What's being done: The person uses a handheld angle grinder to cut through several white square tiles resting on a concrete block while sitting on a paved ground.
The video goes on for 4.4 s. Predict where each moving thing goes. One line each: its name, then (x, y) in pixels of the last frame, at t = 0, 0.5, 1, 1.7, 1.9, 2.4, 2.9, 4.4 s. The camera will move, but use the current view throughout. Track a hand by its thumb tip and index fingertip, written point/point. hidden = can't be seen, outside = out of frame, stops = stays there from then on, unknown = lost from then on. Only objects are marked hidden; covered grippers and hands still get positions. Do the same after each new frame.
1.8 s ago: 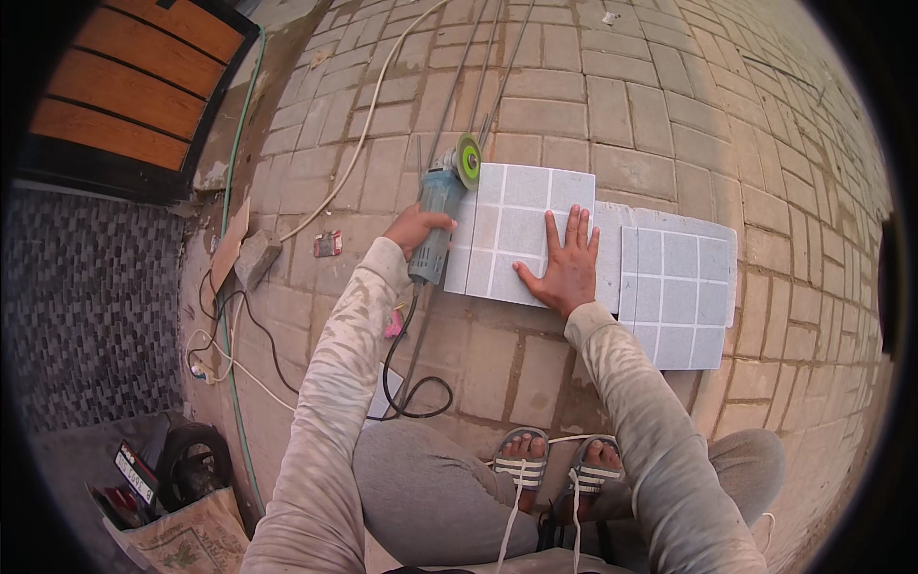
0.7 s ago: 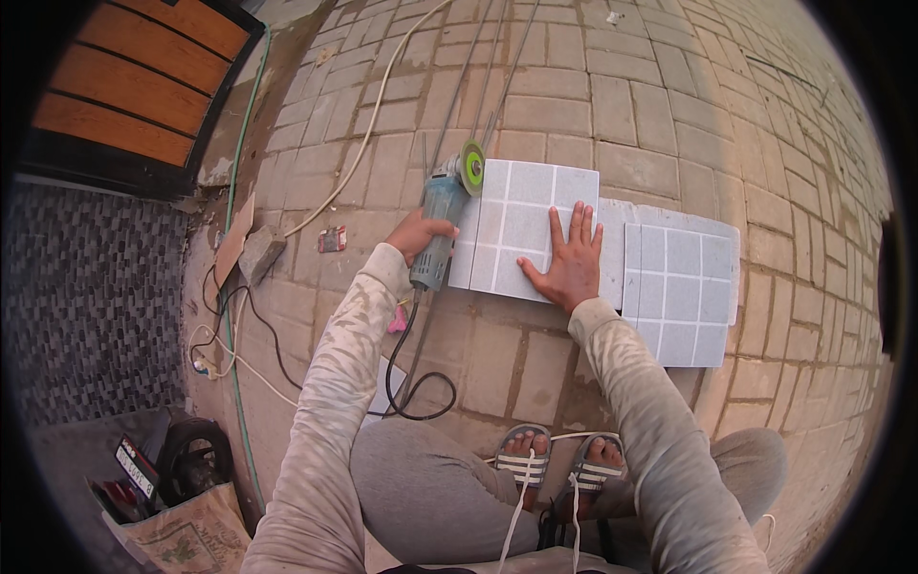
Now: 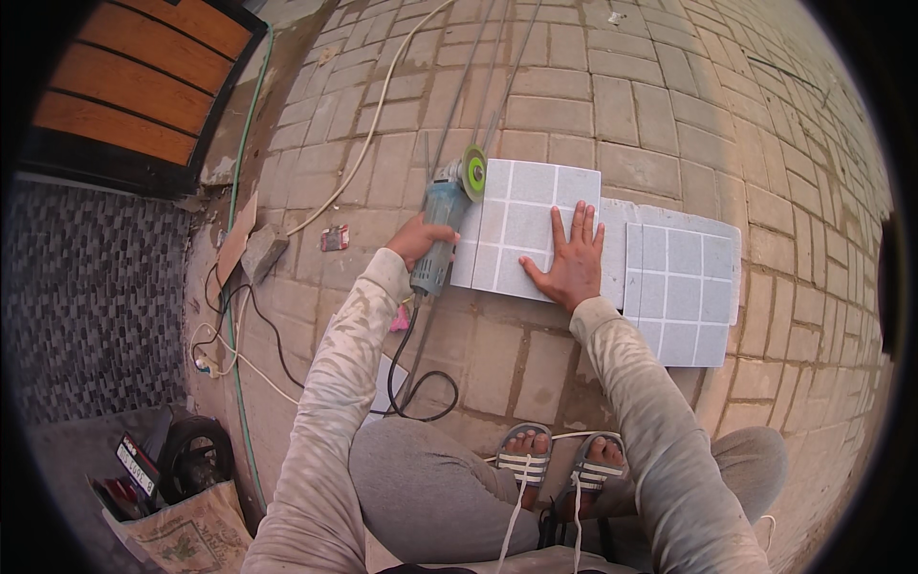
teal angle grinder with green disc: (442, 228) (440, 232) (439, 236) (437, 240) (437, 241) (437, 247) (436, 252) (433, 269)
left hand: (454, 236)/(452, 228) (453, 240)/(451, 232) (451, 248)/(449, 234) (451, 255)/(447, 242) (451, 257)/(447, 243) (449, 262)/(446, 252) (448, 268)/(446, 255) (446, 284)/(442, 274)

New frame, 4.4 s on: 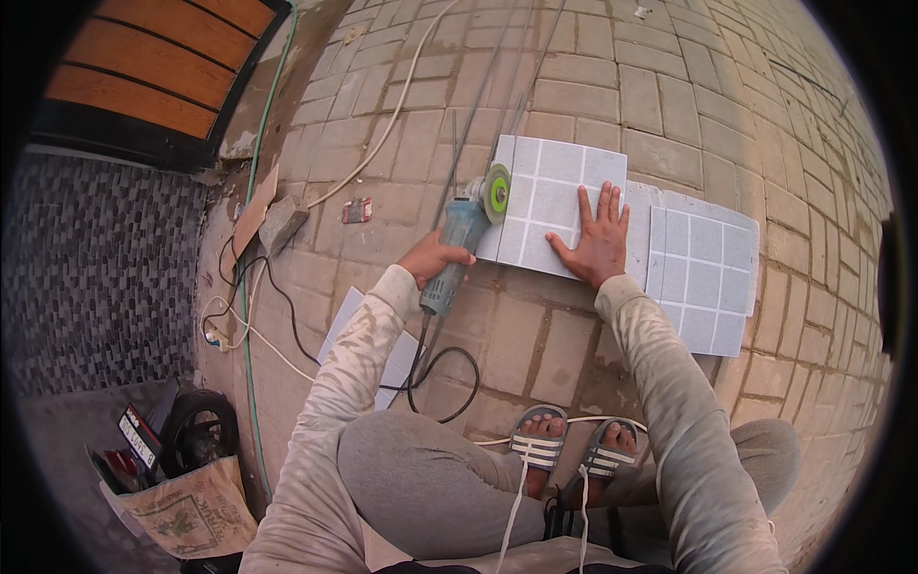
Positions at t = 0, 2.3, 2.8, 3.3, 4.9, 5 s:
teal angle grinder with green disc: (458, 243) (452, 266) (450, 273) (452, 274) (450, 284) (450, 284)
left hand: (470, 258)/(467, 249) (466, 286)/(462, 266) (464, 292)/(461, 273) (464, 295)/(461, 275) (463, 305)/(459, 284) (463, 306)/(458, 285)

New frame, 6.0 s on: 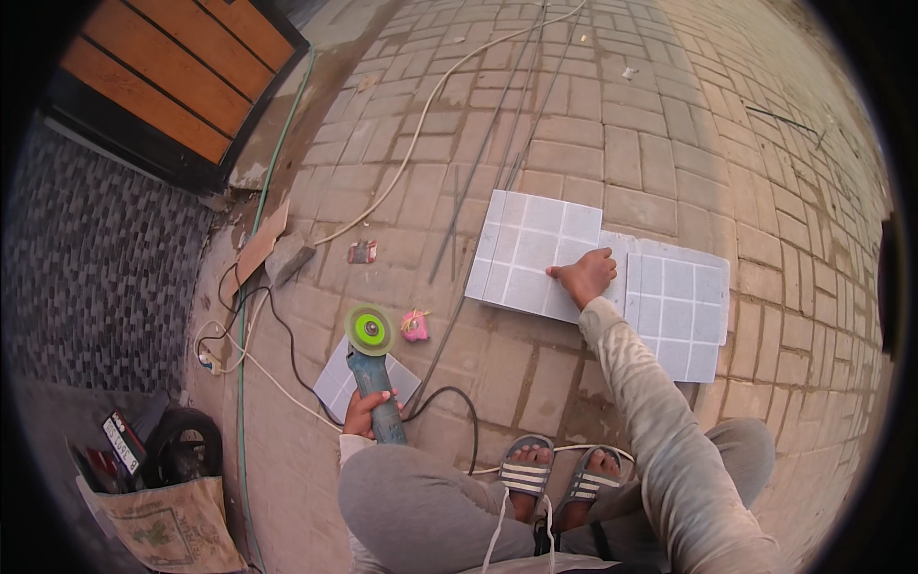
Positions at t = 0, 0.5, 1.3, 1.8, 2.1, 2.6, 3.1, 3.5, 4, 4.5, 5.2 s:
teal angle grinder with green disc: (373, 377) (367, 380) (358, 381) (345, 375) (357, 358) (370, 351) (350, 345) (355, 317) (392, 319) (382, 320) (394, 314)
pale grid-patterned square tile: (542, 258) (531, 255) (532, 257) (557, 285) (688, 345) (736, 421) (725, 416) (727, 408) stops
pale grid-patterned square tile: (674, 319) (674, 319) (674, 319) (674, 319) (674, 319) (674, 319) (674, 319) (674, 319) (653, 306) (562, 278) (543, 268)
left hand: (386, 395)/(385, 385) (381, 396)/(381, 389) (373, 399)/(374, 389) (362, 393)/(368, 389) (363, 376)/(369, 372) (377, 367)/(379, 360) (364, 363)/(365, 358) (372, 332)/(377, 330) (406, 337)/(408, 319) (398, 336)/(400, 318) (409, 333)/(414, 315)
right hand: (552, 270)/(599, 256) (526, 276)/(579, 257) (547, 235)/(582, 197) (577, 257)/(603, 258) (734, 308)/(733, 332) (767, 439)/(754, 447) (754, 430)/(748, 435) (745, 410)/(750, 416) (672, 344)/(679, 362) (587, 322)/(607, 343) (568, 309)/(592, 335)

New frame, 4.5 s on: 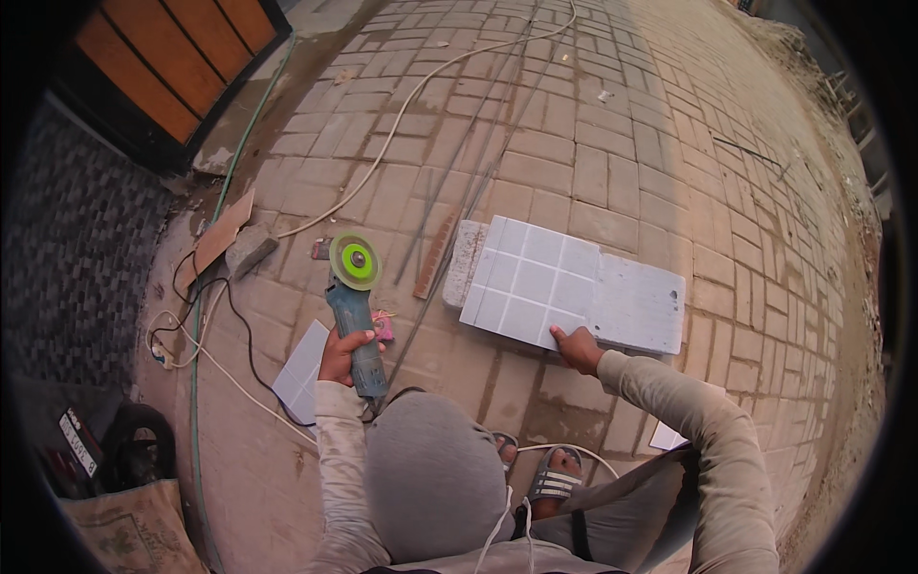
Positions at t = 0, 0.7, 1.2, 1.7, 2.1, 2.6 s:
teal angle grinder with green disc: (354, 319) (367, 312) (361, 313) (366, 312) (375, 297) (424, 226)
pale grid-patterned square tile: (531, 286) (513, 275) stops
left hand: (370, 335)/(371, 317) (382, 332)/(386, 315) (377, 333)/(380, 314) (381, 331)/(383, 315) (388, 314)/(387, 301) (436, 240)/(430, 231)
right hand: (550, 329)/(568, 349) (534, 316)/(555, 341) (535, 318)/(558, 349) (512, 335)/(547, 297) (506, 340)/(521, 288) (506, 325)/(523, 276)

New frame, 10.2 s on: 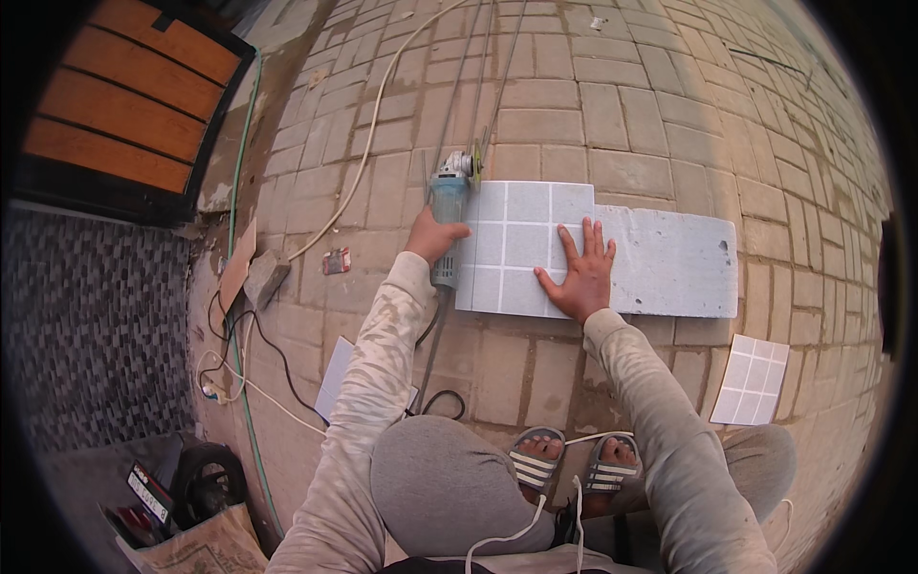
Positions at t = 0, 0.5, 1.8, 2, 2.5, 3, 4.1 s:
teal angle grinder with green disc: (449, 218) (449, 215) (447, 231) (445, 234) (443, 240) (444, 245) (441, 260)
left hand: (466, 231)/(452, 211) (466, 227)/(452, 209) (464, 245)/(452, 225) (461, 247)/(450, 228) (461, 255)/(450, 234) (461, 261)/(449, 239) (456, 279)/(445, 254)

